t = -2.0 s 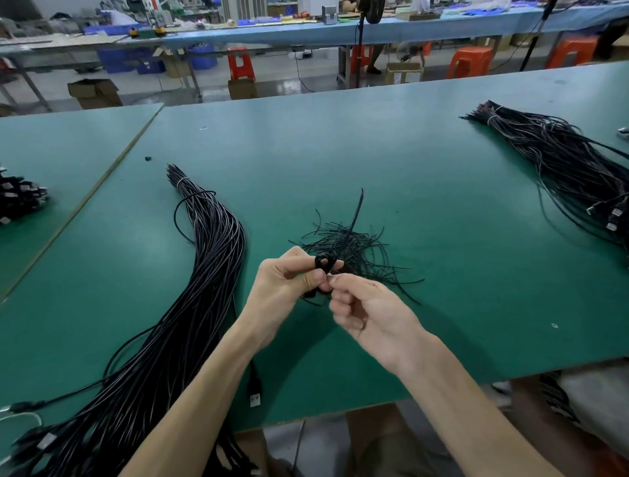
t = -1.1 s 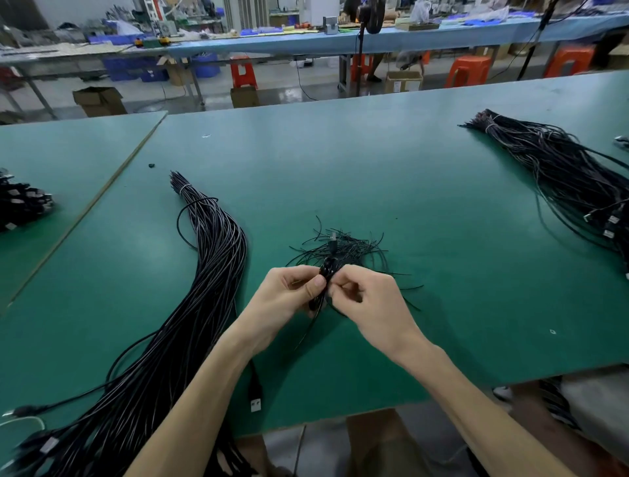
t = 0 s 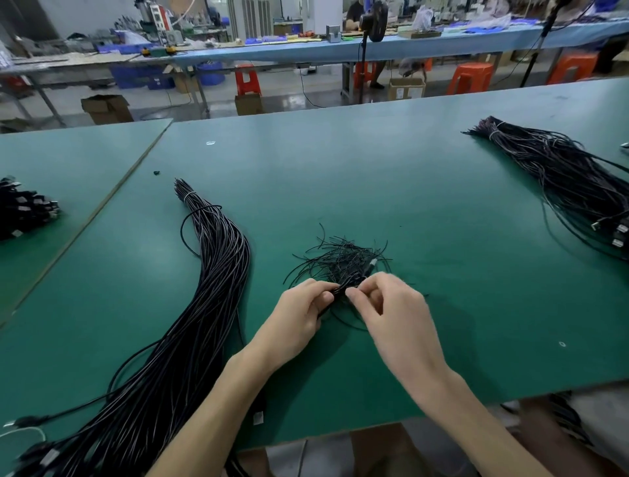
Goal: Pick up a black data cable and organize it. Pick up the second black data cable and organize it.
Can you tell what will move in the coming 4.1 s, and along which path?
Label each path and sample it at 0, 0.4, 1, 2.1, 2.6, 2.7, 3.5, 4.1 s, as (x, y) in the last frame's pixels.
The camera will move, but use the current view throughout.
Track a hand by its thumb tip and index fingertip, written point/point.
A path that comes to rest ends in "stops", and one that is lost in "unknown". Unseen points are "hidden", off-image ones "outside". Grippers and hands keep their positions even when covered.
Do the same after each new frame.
black USB data cable: (343, 290) (333, 300) (354, 301) (442, 245) stops
black USB data cable: hidden hidden hidden hidden hidden hidden (247, 313) (277, 360)
left hand: (325, 291)/(336, 287) (327, 279)/(319, 302) (343, 294)/(335, 299) (236, 278)/(217, 278) (223, 267)/(208, 270) (228, 273)/(206, 267) (230, 282)/(207, 270) (283, 282)/(269, 304)
right hand: (349, 288)/(361, 298) (330, 306)/(331, 296) (355, 311)/(359, 300) (428, 273)/(413, 253) (263, 318)/(262, 316) (238, 312)/(240, 316) (250, 331)/(259, 336) (281, 399)/(293, 395)

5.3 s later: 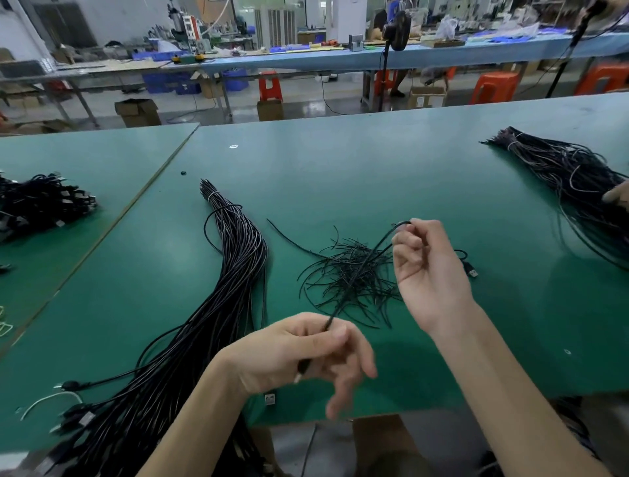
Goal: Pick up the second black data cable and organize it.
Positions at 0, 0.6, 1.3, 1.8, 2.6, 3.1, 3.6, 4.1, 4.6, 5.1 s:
black USB data cable: (366, 264) (341, 256) (333, 242) (328, 253) (327, 294) (309, 273) (301, 257) (299, 263) (291, 284) (319, 267)
left hand: (351, 329)/(372, 364) (286, 235)/(303, 234) (288, 244)/(308, 243) (267, 240)/(278, 233) (279, 242)/(274, 261) (310, 256)/(329, 272) (300, 256)/(317, 257) (299, 255)/(318, 248) (276, 251)/(281, 242) (319, 271)/(323, 282)
right hand: (406, 221)/(422, 229) (351, 296)/(360, 307) (351, 275)/(352, 267) (367, 280)/(359, 263) (348, 295)/(357, 304) (322, 246)/(331, 269) (309, 255)/(305, 258) (300, 264)/(295, 246) (305, 293)/(317, 305) (322, 272)/(351, 274)

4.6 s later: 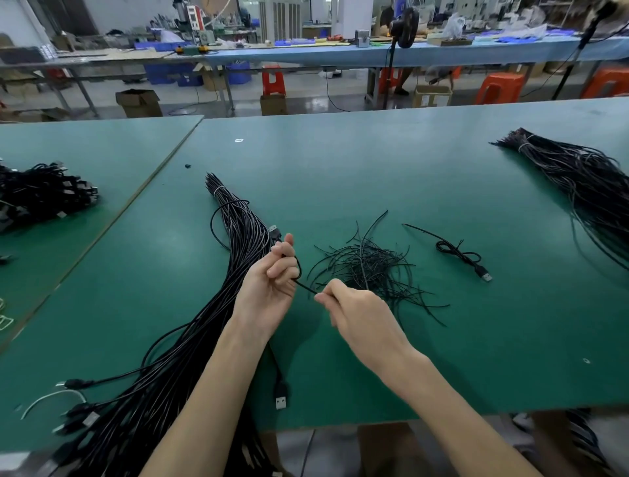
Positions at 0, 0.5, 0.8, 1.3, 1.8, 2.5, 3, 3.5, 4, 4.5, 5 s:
black USB data cable: (303, 283) (332, 267) (322, 259) (304, 260) (304, 277) (313, 272) (300, 269) (301, 277) (330, 277) (339, 292) (324, 291)
left hand: (287, 249)/(293, 240) (332, 271)/(336, 282) (317, 261)/(328, 274) (298, 248)/(319, 251) (286, 247)/(291, 247) (316, 253)/(327, 273) (291, 247)/(309, 242) (289, 249)/(296, 244) (317, 261)/(326, 264) (342, 275)/(353, 289) (330, 266)/(347, 271)
right hand: (318, 293)/(329, 306) (334, 272)/(364, 275) (341, 250)/(339, 270) (309, 267)/(312, 282) (320, 283)/(328, 302) (323, 257)/(315, 282) (310, 286)/(302, 312) (333, 297)/(324, 303) (381, 255)/(367, 268) (359, 245)/(351, 265) (329, 280)/(332, 251)

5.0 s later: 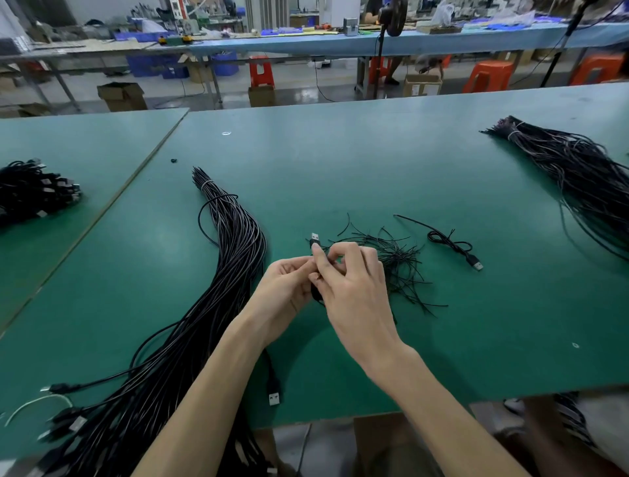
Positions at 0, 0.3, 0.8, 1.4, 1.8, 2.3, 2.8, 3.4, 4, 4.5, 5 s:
black USB data cable: (316, 285) (315, 282) (319, 277) (325, 274) (328, 266) (330, 271) (329, 272) (328, 270) (329, 268) (333, 280) (335, 280)
left hand: (321, 259)/(339, 264) (320, 257)/(340, 263) (324, 261)/(339, 265) (326, 261)/(337, 273) (326, 260)/(334, 274) (316, 256)/(326, 270) (318, 258)/(329, 268) (330, 263)/(334, 274) (326, 260)/(332, 270) (328, 265)/(333, 276) (332, 273)/(341, 276)
right hand: (320, 273)/(323, 244) (331, 286)/(323, 248) (339, 270)/(340, 247) (337, 272)/(325, 262) (340, 266)/(329, 255) (337, 270)/(328, 252) (338, 270)/(346, 266) (325, 279)/(336, 273) (334, 280)/(339, 276) (346, 301)/(348, 298) (351, 301)/(340, 283)

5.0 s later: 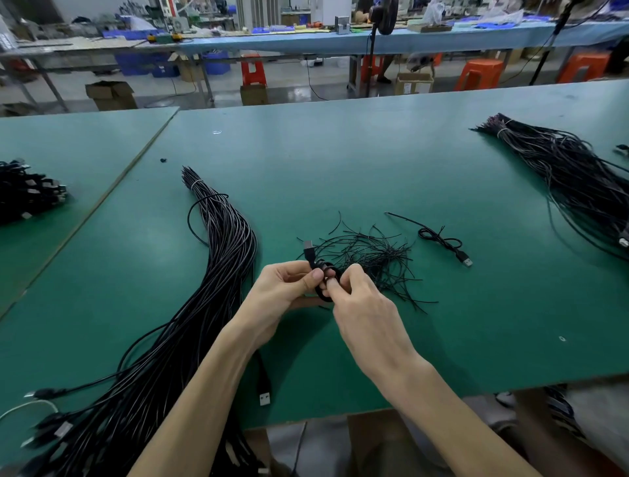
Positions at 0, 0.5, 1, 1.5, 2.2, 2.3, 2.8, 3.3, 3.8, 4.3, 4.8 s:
black USB data cable: (325, 278) (324, 269) (328, 277) (326, 279) (330, 277) (330, 278) (327, 272) (320, 273) (311, 271) stops
left hand: (322, 272)/(331, 275) (312, 262)/(323, 269) (317, 269)/(325, 279) (324, 276)/(329, 280) (332, 281)/(337, 276) (333, 285)/(338, 278) (321, 264)/(326, 261) (314, 261)/(320, 263) (314, 262)/(321, 271) (316, 256)/(324, 271) (316, 261)/(333, 258)
right hand: (341, 299)/(330, 281) (330, 292)/(345, 275) (321, 298)/(335, 257) (324, 290)/(329, 249) (341, 298)/(334, 253) (343, 302)/(337, 249) (322, 284)/(321, 259) (322, 282)/(316, 258) (331, 328)/(336, 269) (313, 283)/(298, 290) (315, 286)/(298, 292)

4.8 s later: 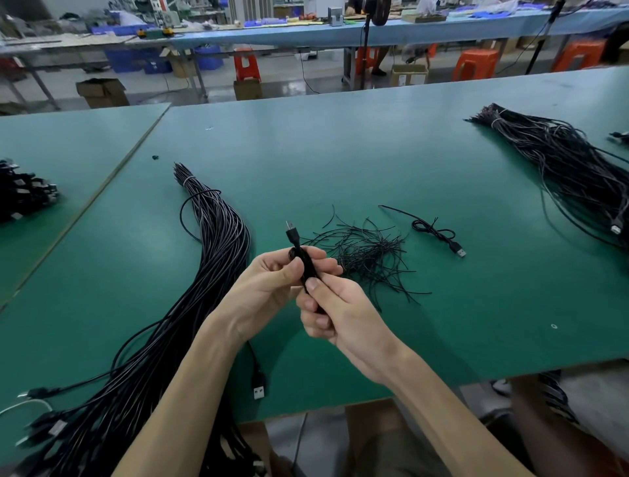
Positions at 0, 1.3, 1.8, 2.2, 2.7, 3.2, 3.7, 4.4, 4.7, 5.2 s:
black USB data cable: (307, 268) (299, 267) (298, 268) (294, 258) (304, 265) (293, 254) (291, 254) (306, 252) (310, 256) (318, 258)
black twist tie: hidden (384, 254) (369, 239) (337, 246) (313, 253) (300, 261) (291, 261) (304, 256) (307, 260) (314, 261)
left hand: (307, 254)/(325, 251) (300, 254)/(309, 256) (298, 253)/(308, 254) (291, 245)/(301, 250) (306, 255)/(317, 256) (293, 246)/(300, 248) (287, 239)/(297, 243) (297, 237)/(316, 242) (302, 239)/(320, 245) (310, 242)/(325, 249)
right hand: (307, 280)/(290, 286) (393, 260)/(392, 256) (378, 231)/(371, 236) (348, 246)/(347, 253) (320, 255)/(318, 256) (303, 267)/(301, 264) (288, 269)/(282, 276) (301, 265)/(298, 269) (308, 265)/(303, 279) (311, 268)/(316, 278)

